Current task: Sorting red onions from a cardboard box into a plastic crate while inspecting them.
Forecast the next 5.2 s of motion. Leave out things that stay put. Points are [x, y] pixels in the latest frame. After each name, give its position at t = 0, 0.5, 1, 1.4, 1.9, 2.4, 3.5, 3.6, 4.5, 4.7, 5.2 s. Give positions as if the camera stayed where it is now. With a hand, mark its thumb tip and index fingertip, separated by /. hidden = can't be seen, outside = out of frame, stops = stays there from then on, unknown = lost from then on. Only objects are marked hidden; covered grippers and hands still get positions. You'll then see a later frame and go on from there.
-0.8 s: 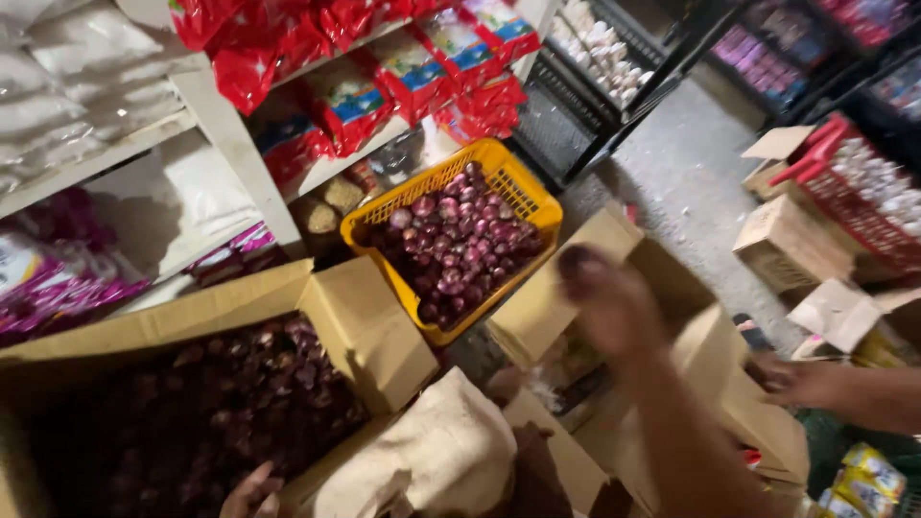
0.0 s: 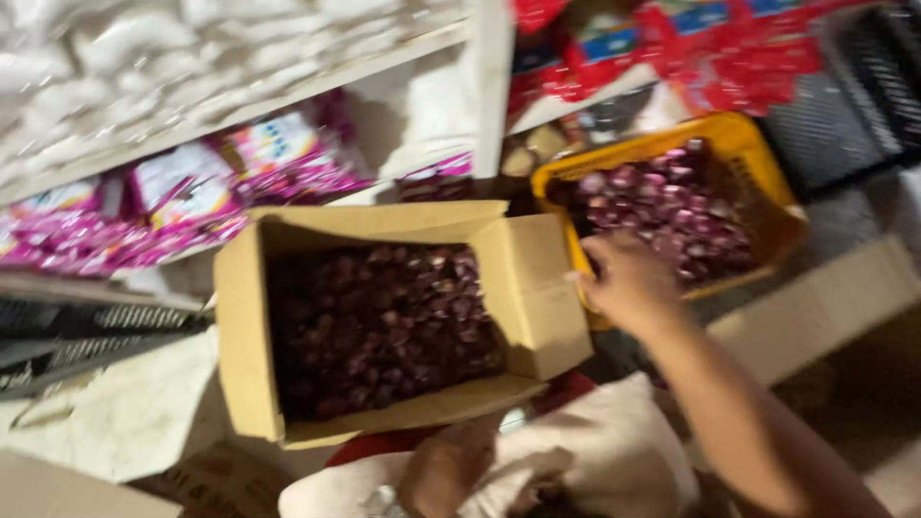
red onion: hidden hidden [430, 328] [442, 314] [446, 315] [435, 331] [439, 316] [438, 314] [444, 325] stops
left hand: [475, 482]/[481, 460] [497, 477]/[500, 472] unknown
right hand: [575, 282]/[587, 251] [427, 341]/[426, 327] [427, 330]/[425, 330] [459, 301]/[436, 311] [456, 303]/[450, 300] [439, 352]/[436, 326] [454, 331]/[442, 308] [452, 323]/[439, 301] [456, 315]/[449, 306] [456, 319]/[455, 301] [465, 304]/[465, 308]

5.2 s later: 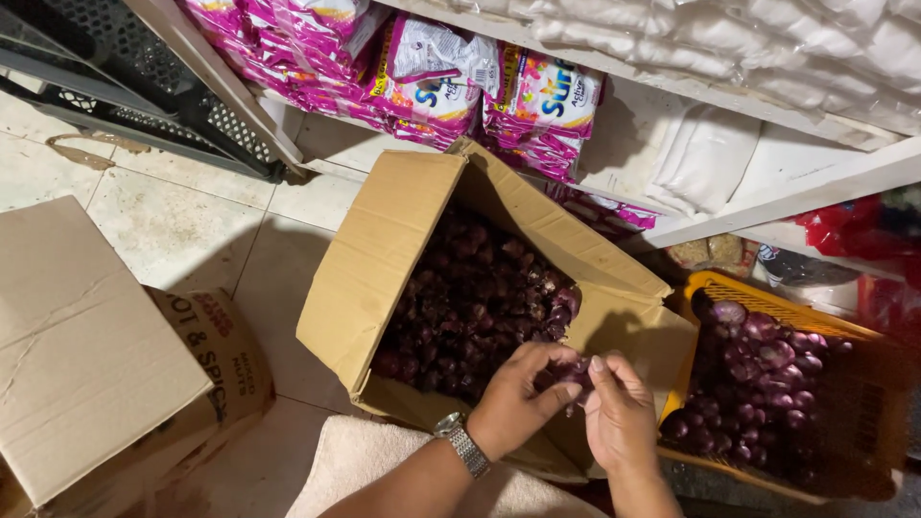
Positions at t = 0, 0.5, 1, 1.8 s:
left hand: [575, 391]/[572, 353] [565, 378]/[575, 349] [563, 371]/[567, 362] [552, 358]/[559, 358]
right hand: [596, 364]/[594, 369] [605, 357]/[599, 358] [562, 394]/[560, 349] [592, 392]/[582, 359]

